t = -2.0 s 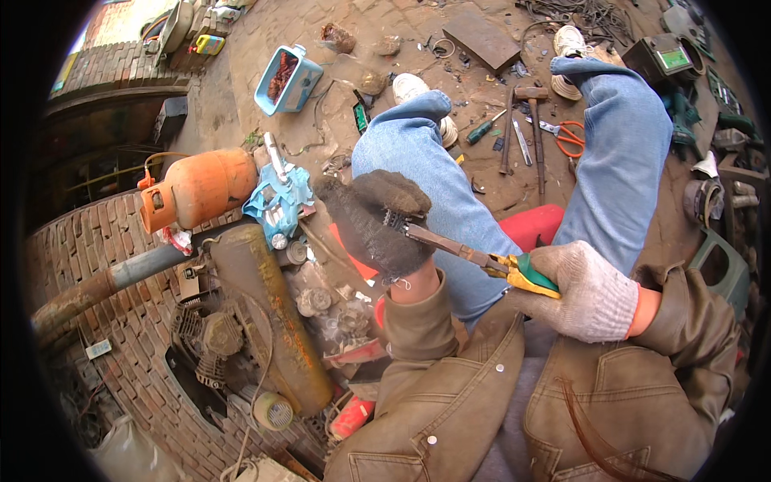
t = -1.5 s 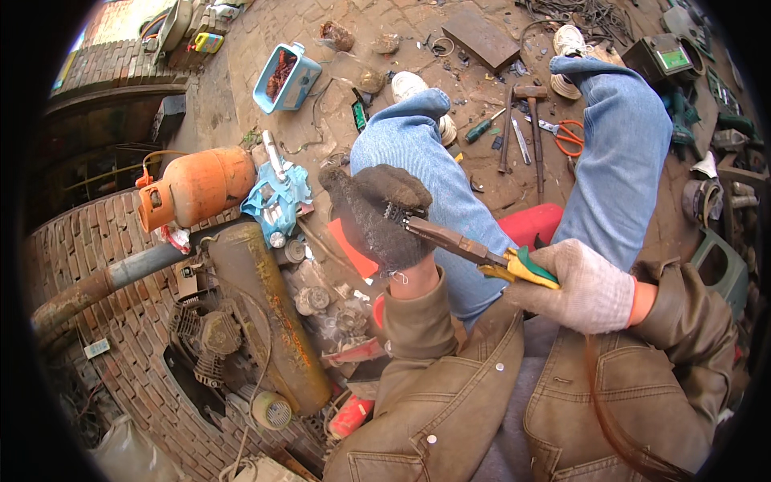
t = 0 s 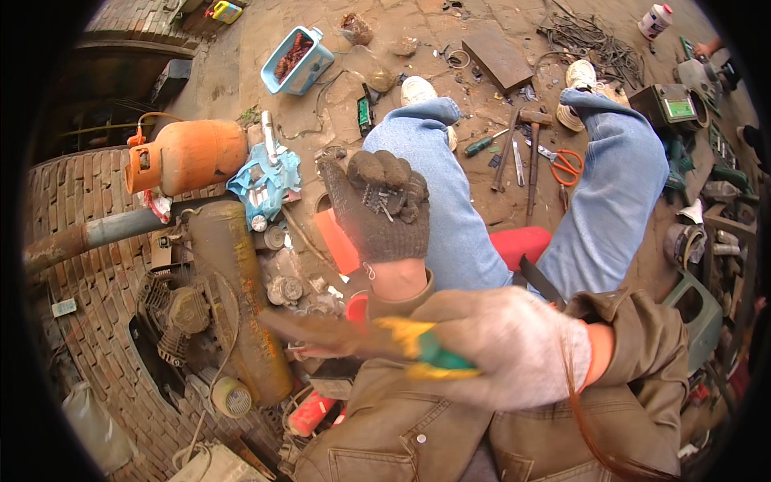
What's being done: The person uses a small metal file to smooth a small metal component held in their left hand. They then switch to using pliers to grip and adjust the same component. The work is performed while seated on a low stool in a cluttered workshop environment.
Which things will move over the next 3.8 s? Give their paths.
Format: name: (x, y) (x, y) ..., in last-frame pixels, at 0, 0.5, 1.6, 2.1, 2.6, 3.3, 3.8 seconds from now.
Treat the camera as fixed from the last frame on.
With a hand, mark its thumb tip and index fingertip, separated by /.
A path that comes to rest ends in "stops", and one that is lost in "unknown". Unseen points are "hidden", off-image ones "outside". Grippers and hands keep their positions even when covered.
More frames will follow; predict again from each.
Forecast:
yellow and green handled pliers: (392, 341) (234, 424) (479, 262) (472, 264) (474, 268) (477, 292) (477, 266)
small black component with metal pins: (379, 199) (387, 186) (374, 199) (381, 204) (378, 218) (367, 234) (373, 217)
left hand: (317, 163)/(369, 180) (323, 157)/(376, 164) (293, 182)/(372, 177) (294, 186)/(377, 185) (286, 207)/(374, 199) (279, 203)/(366, 228) (289, 189)/(376, 204)
right hand: (430, 382)/(433, 353) outside/(314, 459) (490, 298)/(495, 283) (480, 310)/(477, 275) (480, 306)/(493, 283) (485, 333)/(486, 323) (495, 304)/(513, 285)

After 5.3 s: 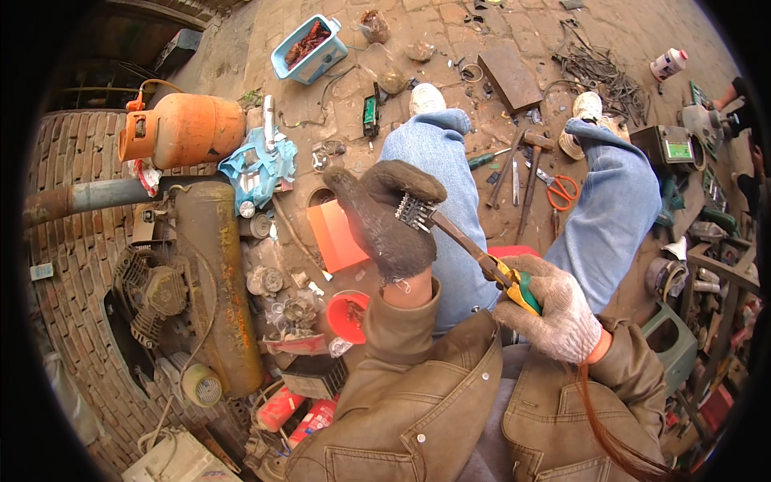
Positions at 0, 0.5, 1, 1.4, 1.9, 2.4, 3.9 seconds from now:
yellow and green handled pliers: (499, 270) (499, 277) (500, 273) (499, 273) (515, 259) (498, 272) (501, 276)
left hand: (320, 179)/(415, 189) (315, 201)/(409, 163) (318, 183)/(405, 145) (318, 181)/(394, 148) (307, 183)/(397, 155) (329, 187)/(397, 156) (383, 157)/(445, 179)
right hand: (502, 318)/(505, 297) (497, 317)/(494, 292) (495, 314)/(501, 284) (492, 317)/(499, 282) (507, 305)/(511, 270) (495, 320)/(505, 300) (504, 313)/(507, 312)

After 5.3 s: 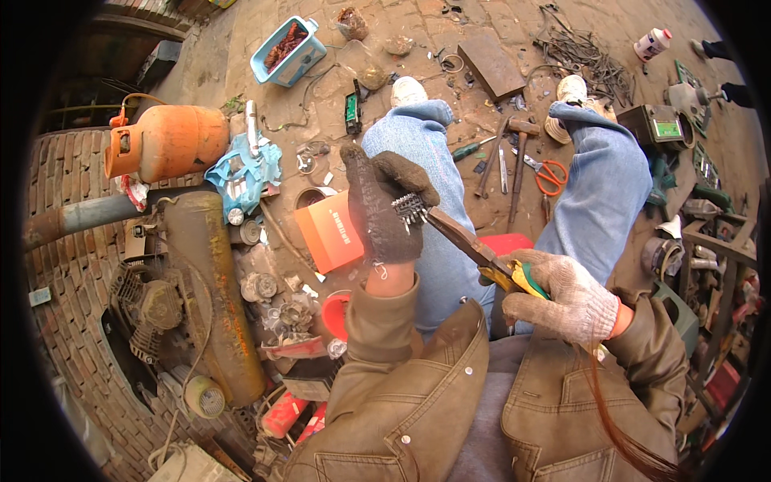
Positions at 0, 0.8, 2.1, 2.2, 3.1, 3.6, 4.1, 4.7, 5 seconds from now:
yellow and green handled pliers: (500, 269) (475, 243) (500, 263) (500, 263) (489, 269) (480, 269) (483, 279) (476, 275) (490, 275)
small black component with metal pins: (410, 210) (404, 184) (424, 190) (425, 190) (425, 190) (423, 189) (432, 191) stops
left hand: (336, 155)/(402, 177) (348, 142)/(391, 157) (353, 143)/(423, 160) (353, 142)/(423, 160) (344, 159)/(418, 162) (338, 165)/(409, 159) (358, 144)/(426, 167) (351, 157)/(414, 170) (366, 135)/(432, 170)
right hand: (510, 307)/(493, 278) (480, 281)/(493, 259) (494, 306)/(506, 285) (493, 302)/(510, 285) (488, 308)/(490, 293) (479, 307)/(467, 285) (483, 317)/(469, 294) (457, 323)/(468, 273) (482, 314)/(489, 286)

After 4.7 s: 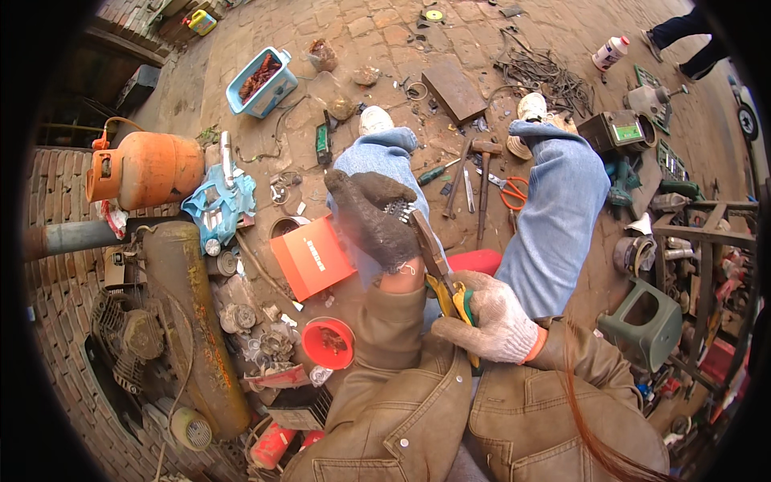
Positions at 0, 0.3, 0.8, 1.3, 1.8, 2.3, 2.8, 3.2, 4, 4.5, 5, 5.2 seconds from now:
yellow and green handled pliers: (447, 286) (461, 284) (463, 282) (466, 288) (470, 285) (457, 179) (353, 108) (350, 111) (492, 223) (488, 262) (481, 268) (479, 268)
small black component with metal pins: (398, 211) (401, 214) (404, 221) (388, 215) (391, 212) (277, 222) (308, 186) (308, 179) (391, 172) (429, 196) (431, 204) (429, 203)
left hand: (325, 181)/(383, 191) (338, 160)/(398, 189) (350, 167)/(407, 204) (328, 166)/(376, 197) (342, 162)/(377, 189) (232, 188)/(258, 212) (270, 173)/(296, 174) (270, 170)/(298, 167) (306, 145)/(382, 141) (326, 164)/(425, 168) (347, 175)/(428, 191) (365, 172)/(429, 192)
right hand: (434, 332)/(440, 284) (456, 320)/(461, 294) (458, 320)/(452, 291) (461, 329)/(446, 294) (463, 320)/(447, 287) (448, 202)/(444, 184) (351, 113)/(348, 119) (347, 111)/(339, 119) (491, 247)/(473, 234) (495, 291)/(476, 260) (491, 297)/(474, 258) (487, 297)/(476, 266)

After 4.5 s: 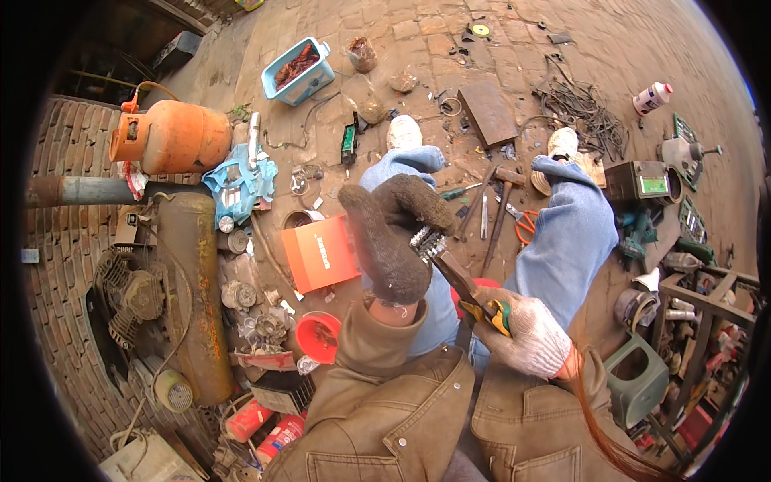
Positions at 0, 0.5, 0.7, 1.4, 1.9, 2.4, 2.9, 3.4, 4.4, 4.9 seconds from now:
yellow and green handled pliers: (479, 304) (472, 308) (470, 307) (471, 311) (462, 321) (456, 333) (455, 324) (447, 323) (438, 341) (461, 331)
small black component with metal pins: (428, 242) (427, 252) (425, 251) (414, 257) (408, 265) (388, 280) (382, 281) (375, 282) (364, 293) (382, 286)
left hand: (332, 198)/(432, 210) (348, 217)/(431, 232) (364, 219)/(432, 233) (370, 249)/(415, 239) (348, 274)/(409, 244) (297, 282)/(395, 256) (307, 296)/(385, 258) (286, 325)/(380, 260) (278, 286)/(372, 274) (335, 258)/(375, 260)
right hand: (480, 332)/(469, 299) (475, 337)/(467, 297) (471, 337)/(467, 305) (475, 343)/(477, 302) (470, 360)/(469, 317) (455, 369)/(449, 313) (464, 352)/(460, 305) (463, 358)/(463, 315) (440, 371)/(430, 315) (464, 366)/(455, 309)

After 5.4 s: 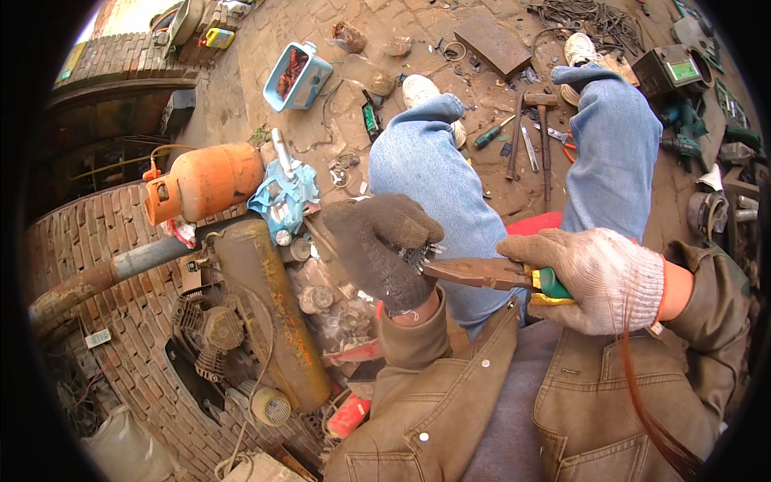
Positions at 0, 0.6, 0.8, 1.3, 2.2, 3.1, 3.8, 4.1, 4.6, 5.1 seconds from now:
yellow and green handled pliers: (525, 278) (531, 267) (532, 264) (528, 259) (524, 265) (519, 259) (539, 257) (542, 258) (540, 251) (542, 258)
small black component with metal pins: (417, 257) (414, 236) (411, 236) (417, 236) (422, 233) (421, 224) (437, 245) (441, 251) (438, 240) (449, 248)
left hand: (323, 226)/(405, 233) (309, 245)/(383, 188) (314, 246)/(385, 187) (337, 234)/(406, 189) (346, 215)/(413, 182) (354, 190)/(423, 187) (436, 258)/(444, 233) (419, 242)/(449, 245) (462, 247)/(438, 219) (471, 256)/(453, 231)
right hand: (544, 315)/(513, 248) (546, 300)/(528, 244) (544, 300)/(532, 242) (538, 292)/(536, 247) (538, 293)/(548, 269) (519, 287)/(506, 279) (549, 278)/(532, 217) (554, 277)/(535, 215) (553, 274)/(538, 202) (555, 278)/(537, 214)

